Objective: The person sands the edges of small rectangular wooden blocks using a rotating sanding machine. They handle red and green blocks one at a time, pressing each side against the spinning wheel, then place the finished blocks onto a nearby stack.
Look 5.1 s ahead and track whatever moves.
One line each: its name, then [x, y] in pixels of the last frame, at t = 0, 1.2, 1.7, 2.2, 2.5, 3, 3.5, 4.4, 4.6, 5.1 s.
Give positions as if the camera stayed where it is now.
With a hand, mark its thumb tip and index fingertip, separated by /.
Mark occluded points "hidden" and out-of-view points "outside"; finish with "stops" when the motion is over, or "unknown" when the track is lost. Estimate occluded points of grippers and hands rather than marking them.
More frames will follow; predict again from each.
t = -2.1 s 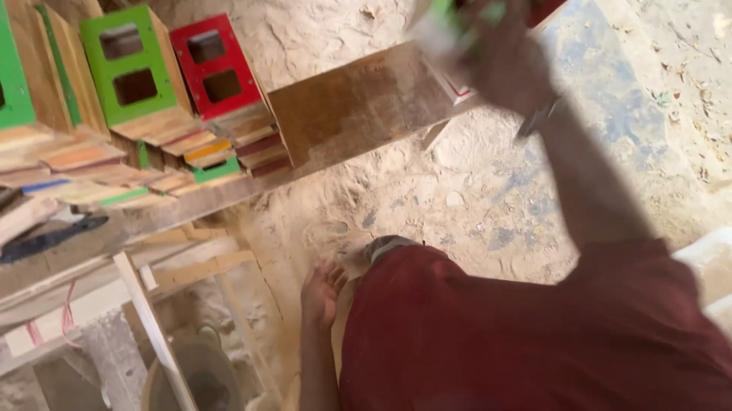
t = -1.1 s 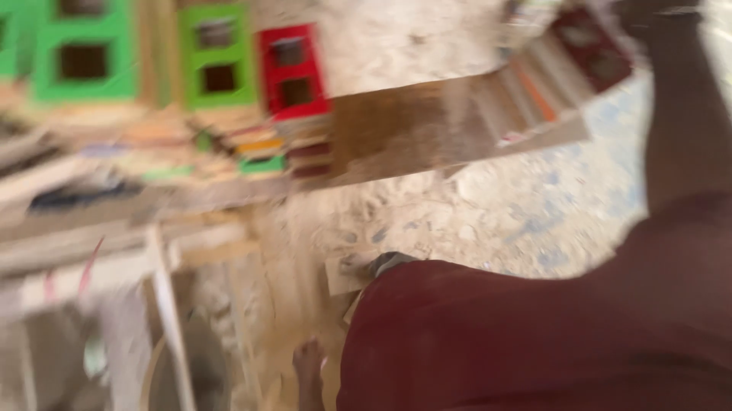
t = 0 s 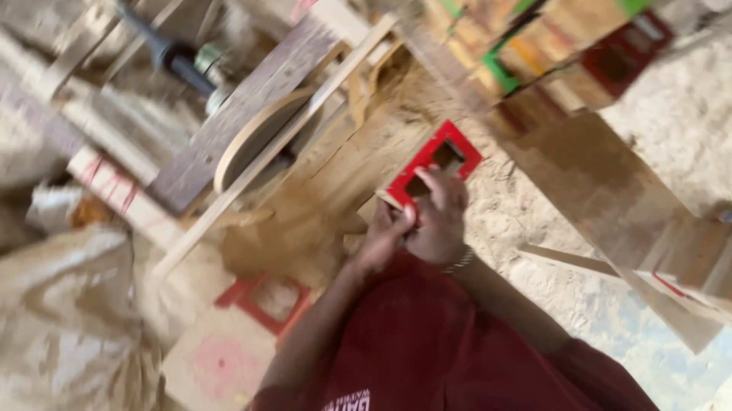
red-faced wooden block: [432, 168] [156, 165] [198, 144] [267, 93] [307, 55] [267, 106] [246, 138] [286, 125] [310, 107] [322, 89]
left hand: [410, 210]/[404, 188] [166, 193]/[192, 187] [200, 171]/[223, 176] [274, 120]/[290, 132] [310, 88]/[324, 96] [303, 160]/[256, 133] [256, 146]/[268, 145] [299, 139]/[307, 139] [318, 119]/[326, 121] [326, 98]/[330, 100]
right hand: [404, 202]/[417, 194] [198, 136]/[217, 163] [250, 119]/[261, 137] [312, 68]/[312, 91] [350, 34]/[349, 58] [328, 117]/[319, 83] [278, 121]/[275, 136] [318, 108]/[318, 129] [340, 91]/[339, 109] [345, 75]/[348, 92]

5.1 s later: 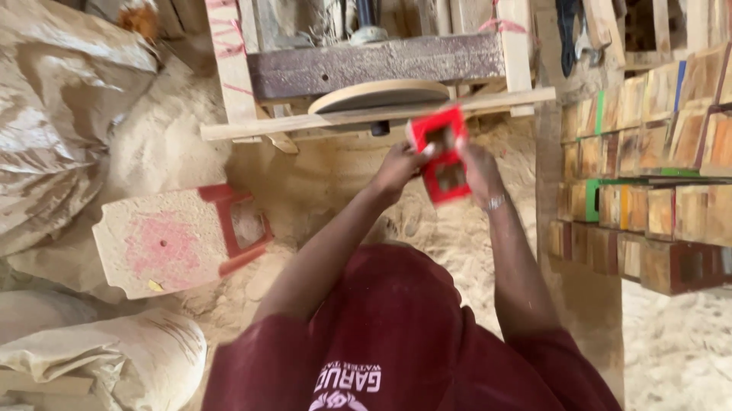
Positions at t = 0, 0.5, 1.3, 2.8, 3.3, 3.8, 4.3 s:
red-faced wooden block: [441, 155] [354, 156] [303, 118] [427, 193] [362, 130] [380, 134] [450, 127]
left hand: [429, 148]/[426, 145] [330, 169]/[334, 165] [284, 132]/[289, 128] [411, 190]/[413, 169] [347, 121]/[361, 124] [368, 128]/[372, 135] [436, 118]/[437, 125]
right hand: [458, 139]/[446, 149] [398, 145]/[381, 158] [344, 105]/[334, 129] [444, 172]/[451, 153] [382, 112]/[363, 126] [401, 116]/[390, 137] [473, 110]/[456, 121]

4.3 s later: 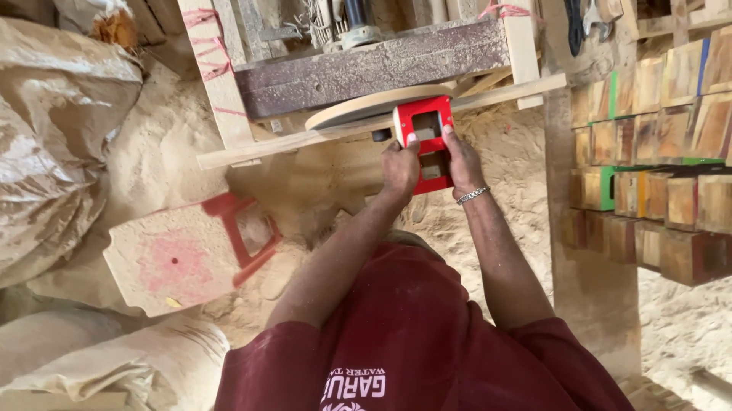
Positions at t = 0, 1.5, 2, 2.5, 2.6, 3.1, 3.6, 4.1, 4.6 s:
red-faced wooden block: [428, 145] [365, 140] [367, 146] [346, 146] [344, 151] [343, 156] [349, 145] [329, 139] [321, 145]
left hand: [413, 138]/[415, 143] [332, 138]/[341, 135] [333, 137]/[342, 136] [323, 115]/[334, 118] [325, 124]/[334, 124] [330, 173]/[337, 171] [324, 157]/[339, 156] [302, 142]/[313, 141] [295, 149]/[300, 148]
right hand: [450, 128]/[434, 137] [398, 123]/[389, 136] [400, 133]/[392, 139] [381, 156]/[365, 166] [377, 160]/[364, 167] [372, 123]/[361, 129] [374, 104]/[384, 127] [366, 116]/[357, 132] [352, 115]/[356, 135]

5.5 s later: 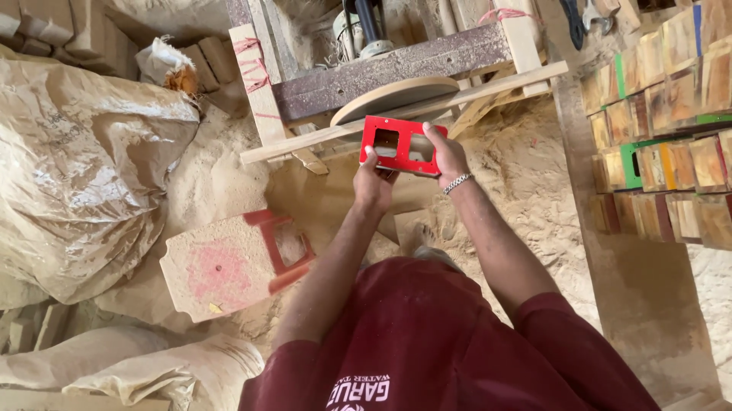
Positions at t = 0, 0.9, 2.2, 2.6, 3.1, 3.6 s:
red-faced wooden block: [403, 146] [400, 156] [360, 173] [382, 159] [370, 157] [374, 161]
left hand: [369, 148]/[381, 146] [366, 146]/[380, 144] [337, 188]/[349, 182] [359, 172]/[375, 169] [342, 160]/[354, 163] [349, 167]/[353, 166]
right hand: [429, 125]/[422, 130] [426, 140]/[415, 145] [381, 144]/[372, 148] [396, 123]/[412, 135] [400, 138]/[411, 162] [397, 132]/[403, 155]

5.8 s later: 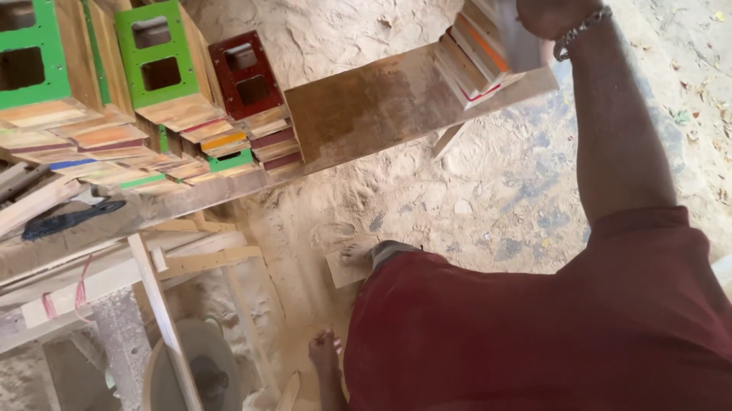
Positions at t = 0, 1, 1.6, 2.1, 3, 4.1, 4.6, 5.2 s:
dark maroon-faced wooden block: [245, 76] [245, 76] [294, 134] outside outside outside outside outside
left hand: [328, 324]/[325, 327] [341, 340]/[342, 350] [342, 347]/[341, 341] outside outside outside outside outside

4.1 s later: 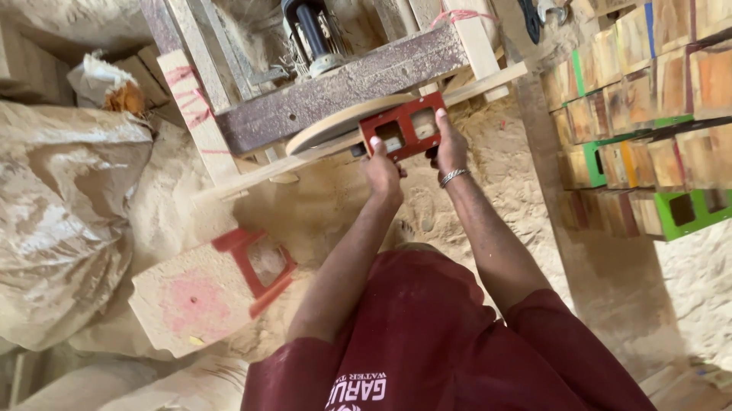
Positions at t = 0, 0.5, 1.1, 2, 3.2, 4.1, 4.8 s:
dark maroon-faced wooden block: [405, 128] [440, 161] [387, 179] [399, 167] [461, 168] [340, 133] [357, 136]
left hand: [379, 142]/[383, 151] [427, 208]/[406, 174] [374, 194]/[376, 189] [383, 180]/[389, 185] [448, 174]/[449, 158] [326, 150]/[317, 143] [336, 146]/[328, 142]
right hand: [443, 112]/[435, 122] [486, 166]/[475, 132] [405, 171]/[394, 173] [416, 156]/[411, 181] [483, 155]/[476, 156] [368, 117]/[362, 148] [380, 114]/[373, 127]

